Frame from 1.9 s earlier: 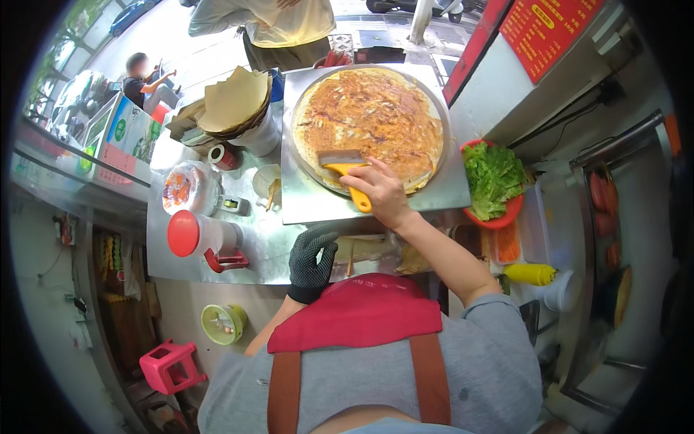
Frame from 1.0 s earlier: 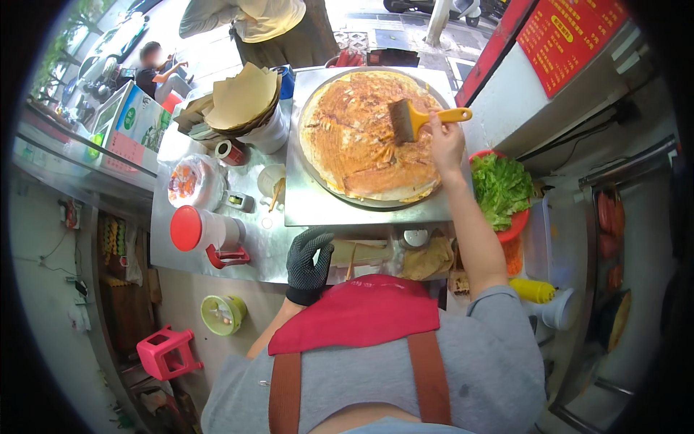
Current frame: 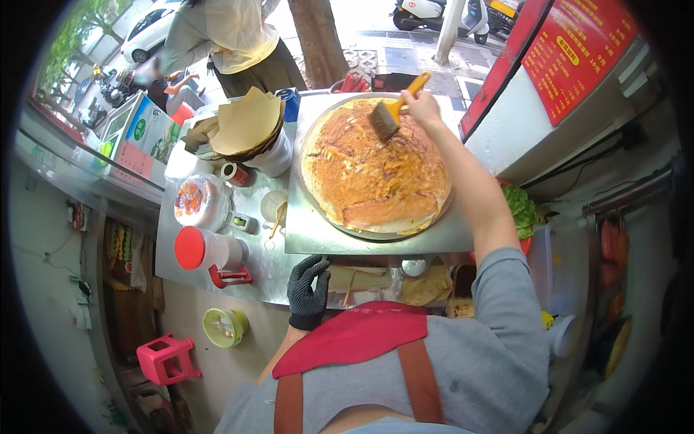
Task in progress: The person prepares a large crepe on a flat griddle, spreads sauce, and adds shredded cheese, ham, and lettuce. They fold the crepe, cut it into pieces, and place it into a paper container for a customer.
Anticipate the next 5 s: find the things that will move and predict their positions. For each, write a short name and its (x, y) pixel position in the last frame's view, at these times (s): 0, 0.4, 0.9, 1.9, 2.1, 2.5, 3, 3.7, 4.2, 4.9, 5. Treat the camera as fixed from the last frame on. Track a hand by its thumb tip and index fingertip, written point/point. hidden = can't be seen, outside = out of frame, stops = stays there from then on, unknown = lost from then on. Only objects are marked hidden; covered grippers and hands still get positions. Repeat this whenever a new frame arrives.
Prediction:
yellow-handled sauce brush: (398, 106) (445, 116) (440, 108) (440, 203) (409, 259) (365, 268) (345, 201) (420, 275) (467, 324) stops
left hand: (328, 273)/(327, 263) (334, 269)/(334, 258) (345, 267)/(347, 256) (348, 280)/(350, 269) (339, 282)/(341, 271) (326, 289)/(326, 279) (313, 293)/(314, 283) (296, 284)/(299, 276) (376, 297)/(386, 293) (436, 330)/(444, 325) (440, 332)/(452, 325)
right hand: (404, 92)/(405, 101) (452, 106)/(450, 113) (450, 98)/(446, 103) (442, 205)/(442, 195) (422, 261)/(415, 254) (387, 268)/(379, 260) (360, 202)/(347, 197) (424, 271)/(427, 264) (454, 336)/(461, 335) (491, 366)/(492, 367) (490, 369)/(493, 369)

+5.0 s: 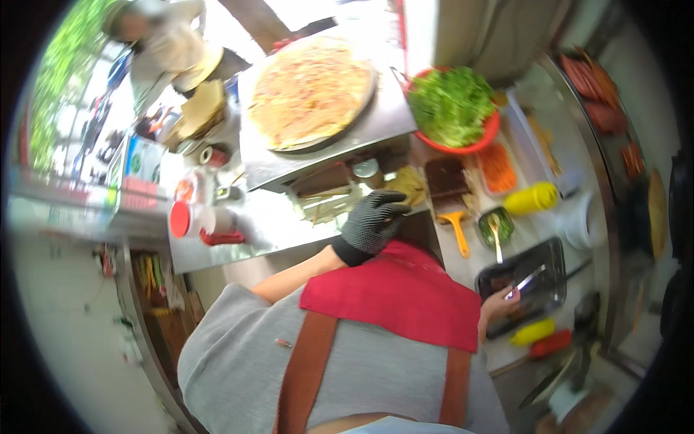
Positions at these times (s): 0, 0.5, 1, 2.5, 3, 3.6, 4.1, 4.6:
small pale spoon: (497, 239) (494, 231) (488, 227) (495, 229) (499, 211) (299, 92) (380, 123) (498, 226)
spoonful of chopped green onions: hidden hidden hidden (492, 215) (493, 192) (301, 84) stops
left hand: (398, 220)/(406, 208) (368, 215)/(372, 203) (350, 208)/(355, 198) (342, 212)/(346, 202) (332, 208)/(335, 196) (277, 213)/(274, 202) (292, 201)/(293, 192) (383, 202)/(395, 195)
right hand: (511, 274)/(516, 275) (499, 242)/(496, 239) (490, 239)/(492, 235) (502, 244)/(500, 238) (511, 235)/(508, 227) (302, 106)/(298, 99) (384, 149)/(385, 139) (505, 272)/(514, 275)

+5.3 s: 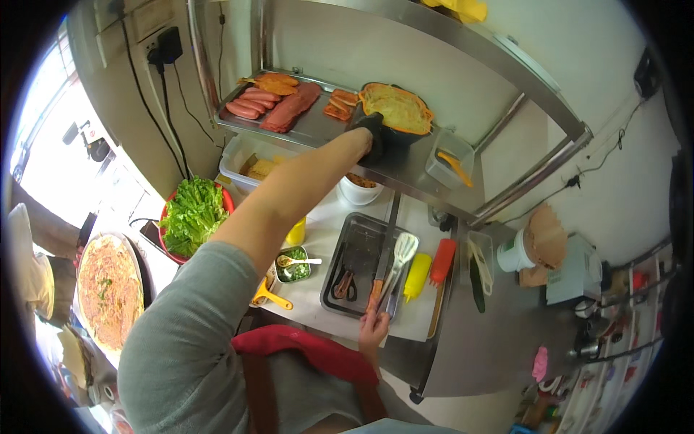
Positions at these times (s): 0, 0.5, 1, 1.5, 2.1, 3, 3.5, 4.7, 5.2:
metal tongs: (391, 278) (427, 280) (376, 242) (169, 306) (123, 341) (112, 338) (114, 310) (100, 300) (112, 338)
orange and dark basket of pale shreds: (395, 112) (407, 123) (248, 183) (111, 326) (105, 351) (101, 349) (102, 323) (100, 355) (99, 334)
portion of pale yellow shreds: hidden hidden hidden hidden hidden (98, 371) (94, 340) (86, 315) (86, 310)
left hand: (386, 109)/(388, 119) (392, 132)/(394, 137) (230, 220)/(236, 219) (128, 351)/(128, 345) (126, 377)/(123, 366) (115, 374)/(112, 361) (114, 346)/(114, 336) (116, 375)/(115, 367) (121, 357)/(105, 355)
right hand: (372, 310)/(372, 314) (409, 303)/(422, 291) (342, 264)/(355, 243) (210, 315)/(185, 289) (139, 330)/(111, 318) (122, 334)/(98, 318) (125, 304)/(113, 294) (115, 304)/(103, 286) (126, 331)/(110, 318)

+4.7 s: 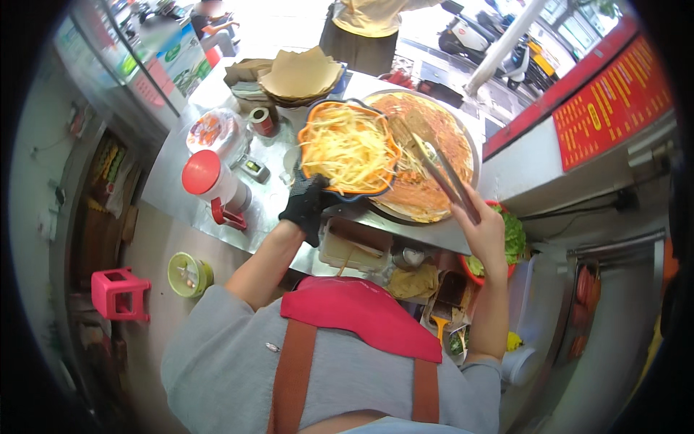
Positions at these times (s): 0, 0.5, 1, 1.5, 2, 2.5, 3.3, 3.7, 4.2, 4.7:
metal tongs: (437, 168) (397, 189) (448, 171) (430, 177) (435, 177) (401, 182) (447, 170) (439, 175) (450, 270) outside
orange and dark basket of pale shreds: (348, 150) (380, 152) (366, 150) (322, 153) (326, 156) (349, 164) (339, 164) (314, 162) (398, 195) (557, 380)
portion of pale yellow shreds: (413, 143) (427, 150) (424, 153) (409, 150) (411, 149) stops
left hand: (325, 174)/(326, 162) (352, 182)/(340, 149) (346, 178)/(344, 158) (300, 183)/(303, 169) (299, 188)/(306, 174) (323, 199)/(313, 173) (308, 192)/(315, 186) (282, 193)/(296, 179) (348, 207)/(364, 201) (553, 363)/(549, 366)
right hand: (454, 209)/(463, 183) (428, 228)/(432, 198) (464, 221)/(469, 200) (443, 211)/(451, 194) (449, 211)/(457, 194) (423, 225)/(436, 192) (460, 210)/(471, 190) (443, 212)/(456, 196) (449, 309)/(485, 285) outside

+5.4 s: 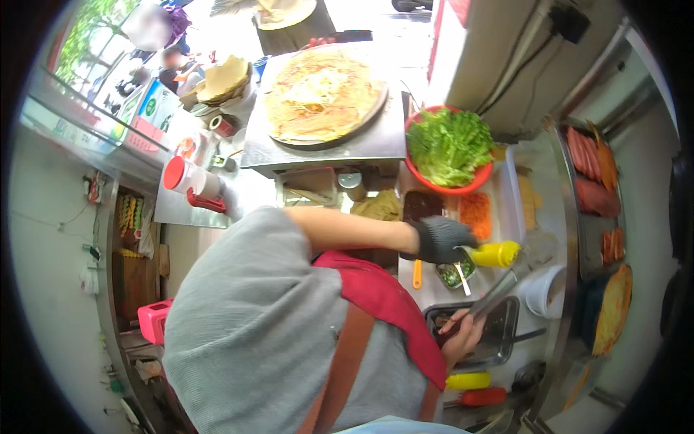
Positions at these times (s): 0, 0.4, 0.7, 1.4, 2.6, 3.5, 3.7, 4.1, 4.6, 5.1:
metal tongs: (498, 291) (385, 170) (363, 178) (344, 175) (326, 151) (388, 134) (364, 137) (346, 142) (368, 176) (347, 149)
large round crepe: (323, 95) (323, 95) (323, 95) (323, 95) (313, 83) (309, 91) stops
left hand: (461, 254)/(465, 248) (276, 173)/(279, 167) (251, 172)/(254, 165) (332, 132)/(333, 127) (315, 96)/(314, 94) (328, 141)/(334, 134) (321, 166)/(328, 159) (281, 167)/(284, 159) (290, 166)/(293, 157) (287, 166)/(290, 157)
right hand: (469, 313)/(481, 295) (386, 190)/(382, 192) (362, 197)/(360, 201) (345, 194)/(343, 195) (339, 185)/(347, 166) (378, 160)/(385, 154) (361, 164)/(375, 155) (354, 178)/(366, 155) (360, 200)/(376, 186) (352, 184)/(365, 162)

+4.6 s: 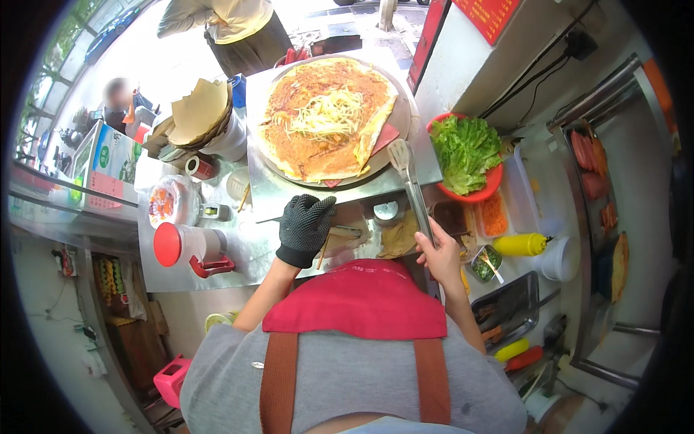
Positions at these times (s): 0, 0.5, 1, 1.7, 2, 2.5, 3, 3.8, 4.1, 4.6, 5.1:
metal tongs: (418, 207) (387, 180) (411, 205) (421, 199) (421, 195) (422, 181) (428, 172) (431, 116) (450, 137) (396, 206) (368, 207)
left hand: (332, 212)/(333, 201) (329, 212)/(330, 202) (325, 211)/(327, 201) (334, 207)/(336, 195) (347, 193)/(348, 181) (391, 144)/(382, 121) (367, 125)/(362, 125) (383, 144)/(380, 137) (373, 182)/(369, 168) (315, 175)/(313, 166) (316, 174)/(312, 162)
right hand: (417, 234)/(424, 215) (400, 217)/(410, 192) (413, 236)/(418, 218) (424, 220)/(418, 216) (425, 216)/(419, 211) (432, 204)/(425, 193) (444, 193)/(435, 186) (440, 132)/(435, 127) (461, 160)/(454, 153) (422, 223)/(411, 224) (382, 231)/(373, 229)

